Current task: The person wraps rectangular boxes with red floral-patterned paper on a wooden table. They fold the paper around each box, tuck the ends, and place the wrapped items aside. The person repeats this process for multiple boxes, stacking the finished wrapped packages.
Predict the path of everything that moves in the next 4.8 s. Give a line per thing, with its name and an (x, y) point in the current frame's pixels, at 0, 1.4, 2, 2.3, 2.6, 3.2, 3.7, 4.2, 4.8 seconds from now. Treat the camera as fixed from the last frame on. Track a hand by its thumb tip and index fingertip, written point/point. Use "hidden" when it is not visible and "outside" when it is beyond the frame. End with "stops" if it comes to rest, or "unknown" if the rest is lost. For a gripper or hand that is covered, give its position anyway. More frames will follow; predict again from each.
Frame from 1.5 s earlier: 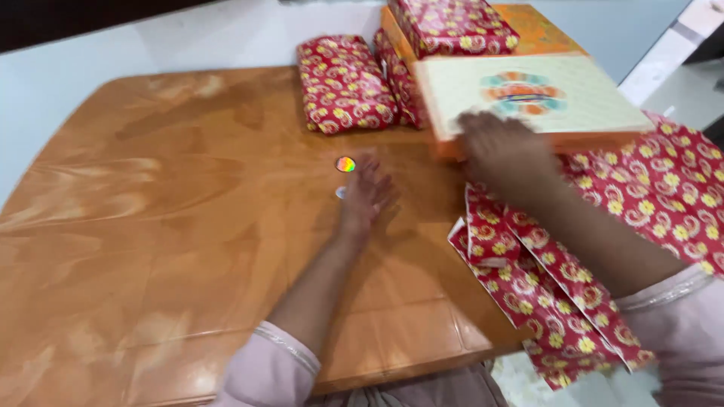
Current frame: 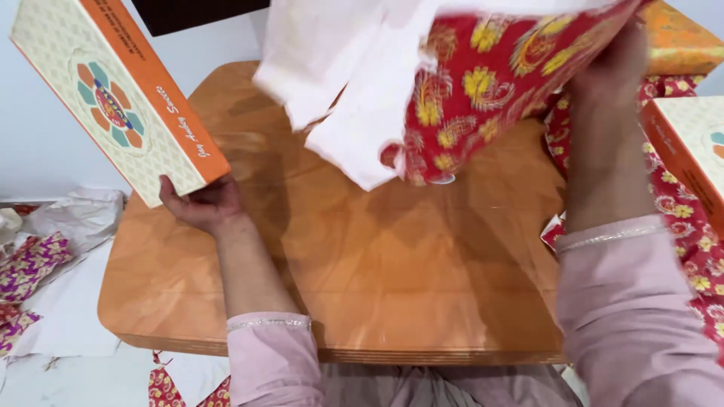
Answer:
cream and orange sweets box: (119, 99) (276, 71) (453, 100) (499, 114) (486, 146) (354, 198) (349, 200) (339, 208) (337, 220)
red floral wrapping paper sheet: (441, 79) (358, 200) (388, 217) (368, 221) (313, 229) (342, 224) stops
left hand: (158, 178)/(164, 154) (305, 134)/(241, 136) (400, 167)/(379, 151) (448, 225)/(426, 184) (378, 282)/(344, 227) (383, 285)/(341, 235) (364, 285)/(331, 258) (365, 289)/(328, 255) (369, 299)/(344, 247)
right hand: outside (423, 153)/(414, 125) (543, 123)/(546, 115) (544, 126)/(512, 103) (535, 131)/(493, 112) (395, 164)/(380, 169) (390, 171)/(379, 179) (381, 179)/(377, 181) (376, 186)/(392, 172)

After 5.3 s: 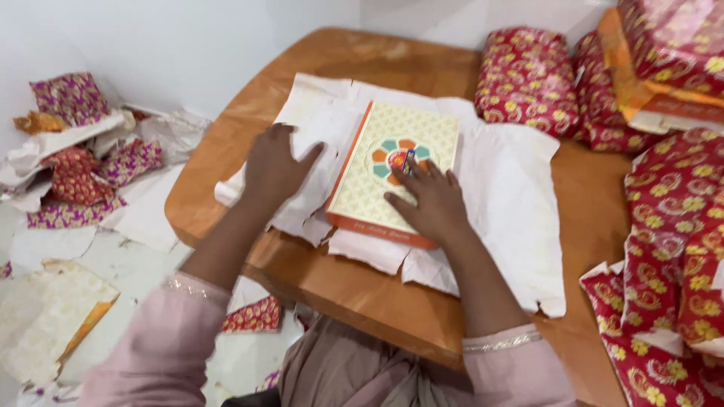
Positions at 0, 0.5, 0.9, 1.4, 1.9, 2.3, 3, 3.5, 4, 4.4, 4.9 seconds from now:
red floral wrapping paper sheet: (396, 190) (401, 195) (397, 195) (439, 202) (433, 203) (435, 192) stops
left hand: (322, 148)/(292, 129) (288, 139)/(260, 149) (308, 99)/(291, 80) (410, 140)/(411, 136) (391, 137)/(391, 129) (384, 196)/(369, 132) (326, 230)/(336, 195) (352, 261)/(366, 243) (360, 279)/(378, 263) (322, 237)/(337, 214) (323, 248)/(333, 232)
right hand: (388, 200)/(397, 170) (383, 197)/(393, 169) (381, 201)/(391, 171) (381, 200)/(398, 177) (422, 171)/(419, 152) (415, 172)/(416, 173) (409, 219)/(406, 172) (404, 234)/(405, 178) (399, 207)/(413, 167) (397, 227)/(407, 172) (401, 242)/(409, 168)

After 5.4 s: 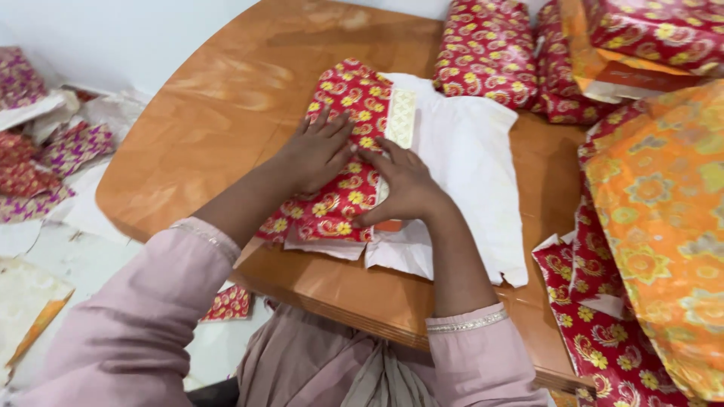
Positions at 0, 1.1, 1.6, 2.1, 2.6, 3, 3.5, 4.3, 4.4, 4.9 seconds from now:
left hand: (355, 152)/(352, 120) (343, 138)/(340, 100) (351, 79)/(344, 73) (335, 73)/(334, 68) (347, 64)/(341, 64) (355, 55)/(340, 60) (362, 7)/(338, 26) (354, 154)/(346, 120) (354, 154)/(345, 120) (359, 150)/(347, 118)
right hand: (359, 227)/(362, 152) (366, 169)/(382, 152) (366, 180)/(400, 157) (371, 178)/(403, 154) (371, 178)/(404, 154) (366, 178)/(400, 154) (365, 182)/(398, 158) (391, 157)/(407, 142) (434, 143)/(465, 131) (477, 173)/(505, 190)

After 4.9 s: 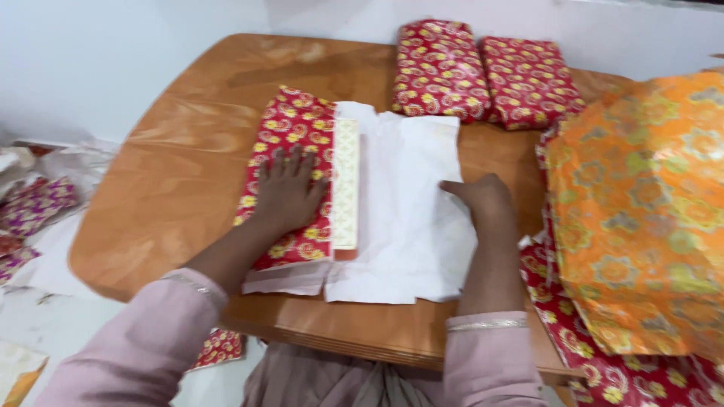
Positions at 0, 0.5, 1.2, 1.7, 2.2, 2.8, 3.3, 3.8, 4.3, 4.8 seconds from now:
red floral wrapping paper sheet: (356, 198) (367, 201) (370, 194) (310, 188) (328, 193) (329, 192) (313, 192) (312, 197) (314, 193) (306, 193)
left hand: (323, 181)/(307, 151) (329, 180)/(314, 151) (328, 179)/(312, 150) (325, 180)/(311, 152) (286, 164)/(274, 134) (252, 139)/(261, 137) (303, 190)/(291, 150) (303, 193)/(285, 151) (300, 190)/(283, 151) (280, 176)/(280, 153)
right hand: (441, 187)/(470, 199) (449, 186)/(480, 181) (433, 152)/(437, 155) (313, 128)/(328, 93) (296, 149)/(299, 150) (280, 131)/(304, 138) (307, 116)/(309, 142) (302, 133)/(318, 102) (306, 74)/(321, 56) (283, 204)/(295, 155)

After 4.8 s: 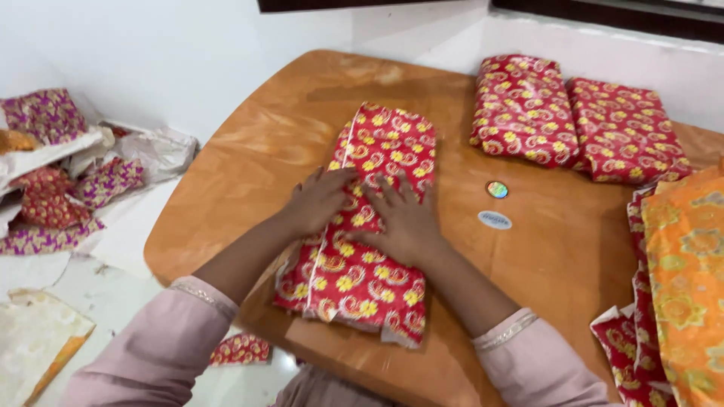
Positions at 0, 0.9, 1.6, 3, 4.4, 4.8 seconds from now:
red floral wrapping paper sheet: (368, 220) (370, 221) (364, 210) (421, 225) (467, 165) (471, 169)
left hand: (347, 201)/(349, 177) (365, 106)/(368, 108) (296, 129)/(309, 150) (406, 222)/(393, 205) (427, 217)/(401, 155) (424, 227)/(396, 155)
right hand: (351, 234)/(367, 184) (344, 240)/(363, 184) (340, 238)/(361, 181) (453, 205)/(486, 182) (527, 156)/(563, 111) (553, 111)/(642, 82)

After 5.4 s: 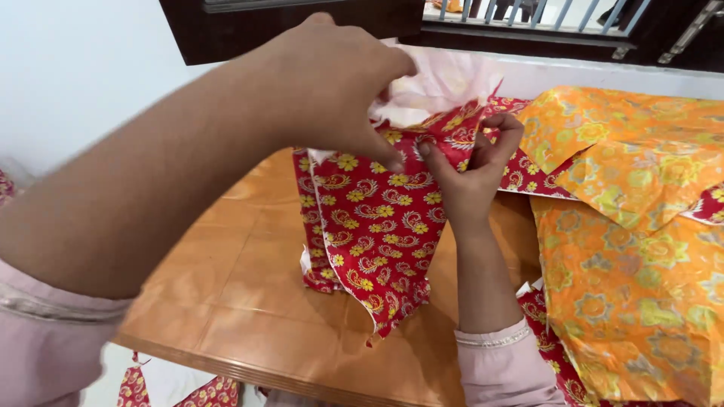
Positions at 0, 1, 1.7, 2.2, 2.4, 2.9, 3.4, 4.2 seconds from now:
red floral wrapping paper sheet: (385, 198) (376, 201) (356, 193) (358, 197) (359, 198) (364, 210) (368, 221) (367, 214)
left hand: (388, 163)/(398, 78) (369, 125)/(367, 109) (252, 181)/(260, 141) (304, 202)/(312, 145) (317, 220)/(320, 156) (321, 183)/(325, 173) (326, 197)/(337, 183) (328, 177)/(335, 159)
right hand: (425, 144)/(488, 116) (410, 157)/(440, 137) (401, 159)/(410, 140) (403, 160)/(410, 137) (402, 154)/(410, 132) (407, 186)/(407, 172) (431, 205)/(426, 202) (408, 181)/(398, 168)

